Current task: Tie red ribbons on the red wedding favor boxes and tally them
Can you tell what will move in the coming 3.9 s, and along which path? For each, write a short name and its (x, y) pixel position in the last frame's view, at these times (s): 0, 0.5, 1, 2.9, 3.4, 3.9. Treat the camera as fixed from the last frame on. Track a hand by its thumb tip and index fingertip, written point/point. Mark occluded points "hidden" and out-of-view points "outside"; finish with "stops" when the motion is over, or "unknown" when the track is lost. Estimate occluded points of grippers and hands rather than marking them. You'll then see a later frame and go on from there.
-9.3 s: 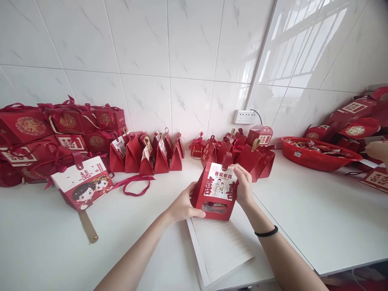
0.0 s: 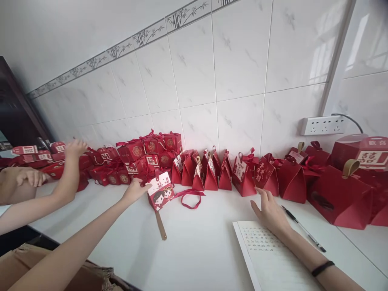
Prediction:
red and white favor box with cartoon couple: (161, 192) (164, 197) (210, 223) (252, 182) stops
red favor box with gold emblem and ribbon bow: (153, 145) (153, 145) (153, 145) (153, 145) (156, 142) (152, 134)
left hand: (150, 185)/(143, 181) (156, 191)/(156, 192) (201, 204)/(201, 208) (162, 158)/(157, 153) (160, 144)/(144, 139) (158, 142)/(138, 136)
right hand: (252, 199)/(253, 189) (244, 208)/(240, 203) (224, 231)/(217, 213) unknown

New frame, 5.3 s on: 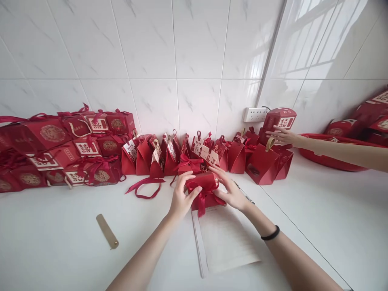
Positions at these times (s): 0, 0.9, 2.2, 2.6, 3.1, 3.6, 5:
left hand: (199, 186)/(195, 178) (198, 186)/(191, 196) (203, 188)/(204, 189) stops
right hand: (212, 189)/(208, 170) (215, 190)/(218, 192) (225, 173)/(226, 181) (202, 213)/(205, 225) (192, 217)/(196, 233) (217, 190)/(222, 202) (193, 217)/(199, 229)

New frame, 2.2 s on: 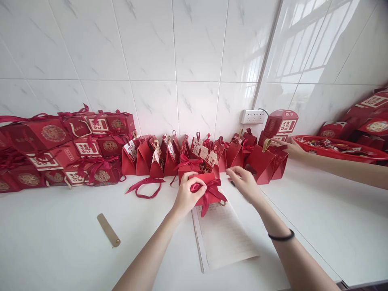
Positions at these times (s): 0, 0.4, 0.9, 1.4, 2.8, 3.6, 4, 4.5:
right hand: (225, 173)/(226, 181) (202, 212)/(206, 223) (193, 216)/(197, 231) (218, 190)/(222, 201) (194, 216)/(200, 227) (228, 190)/(228, 200) (225, 190)/(225, 209) (219, 210)/(221, 214)

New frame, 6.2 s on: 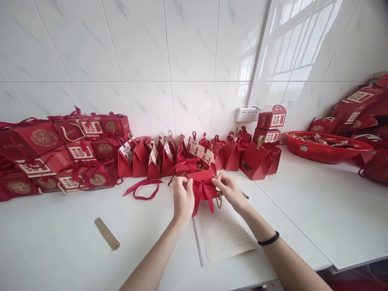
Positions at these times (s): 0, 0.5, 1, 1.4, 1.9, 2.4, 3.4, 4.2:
left hand: (190, 179)/(188, 185) (189, 179)/(188, 185) (192, 178)/(190, 184) (204, 187)/(191, 182) (203, 190)/(194, 181) (200, 189)/(193, 185) (198, 183)/(196, 186) (189, 178)/(182, 163)
right hand: (212, 177)/(220, 185) (213, 177)/(220, 185) (214, 178)/(223, 185) (216, 177)/(224, 184) (219, 175)/(223, 181) (219, 177)/(224, 171) (206, 200)/(215, 168) (209, 198)/(222, 164)

